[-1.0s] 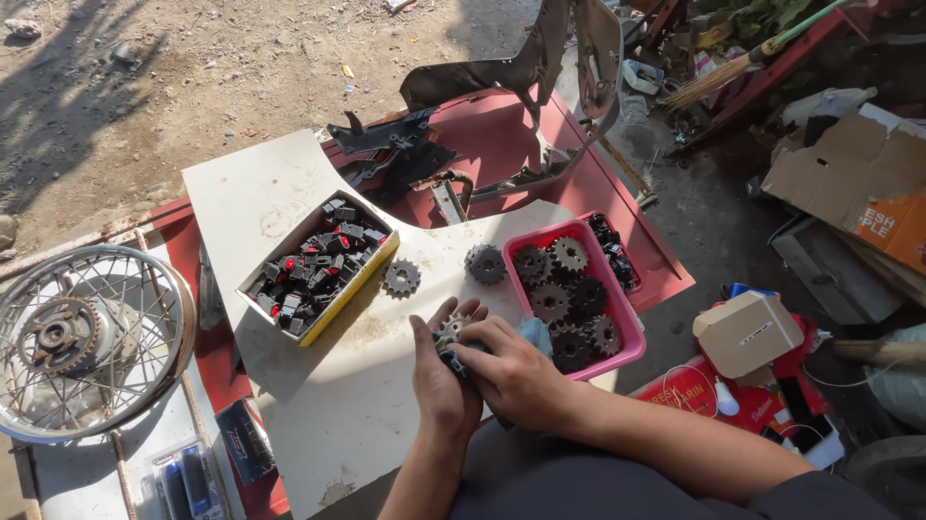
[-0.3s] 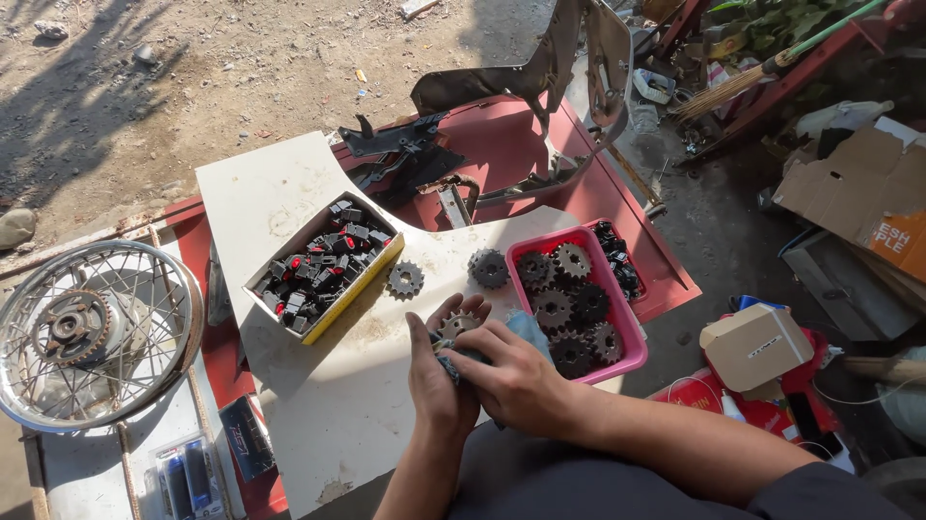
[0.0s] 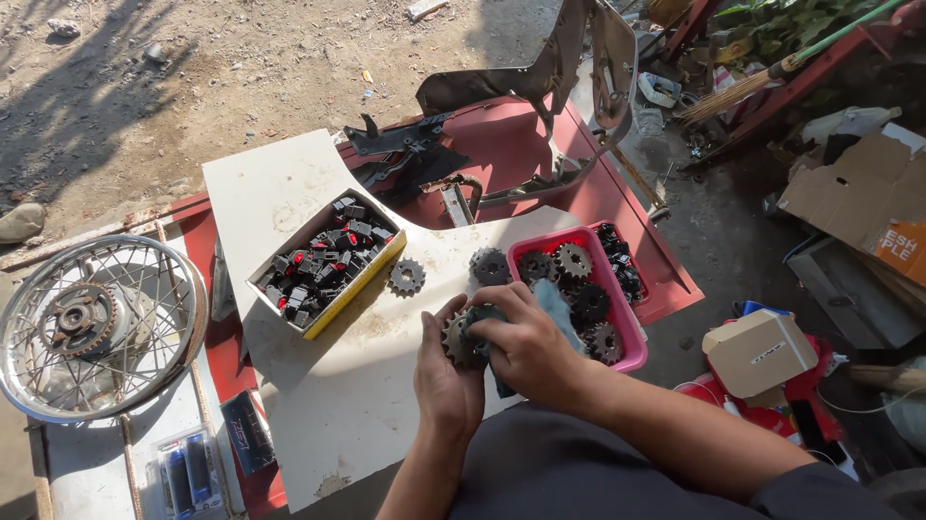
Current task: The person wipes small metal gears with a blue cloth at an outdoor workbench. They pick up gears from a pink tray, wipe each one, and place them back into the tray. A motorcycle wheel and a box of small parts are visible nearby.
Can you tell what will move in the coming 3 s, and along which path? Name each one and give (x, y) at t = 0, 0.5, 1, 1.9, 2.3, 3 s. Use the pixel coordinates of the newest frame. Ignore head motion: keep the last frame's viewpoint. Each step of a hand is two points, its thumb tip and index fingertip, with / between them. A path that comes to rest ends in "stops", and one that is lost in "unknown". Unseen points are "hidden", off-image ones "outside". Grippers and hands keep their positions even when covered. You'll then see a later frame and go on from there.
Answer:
small silver metal gear: (462, 337) (458, 328) (455, 337) (414, 325) (403, 328) (404, 322)
blue cloth: (541, 315) (489, 371) (523, 322) (418, 369) (420, 403) (419, 374)
left hand: (420, 318)/(464, 296) (428, 324)/(472, 297) (411, 341)/(459, 305) (353, 324)/(425, 292) (345, 328)/(416, 293) (380, 321)/(414, 292)
right hand: (497, 341)/(471, 333) (465, 339)/(455, 325) (467, 374)/(451, 357) (416, 366)/(400, 348) (398, 370)/(383, 349) (410, 344)/(398, 322)

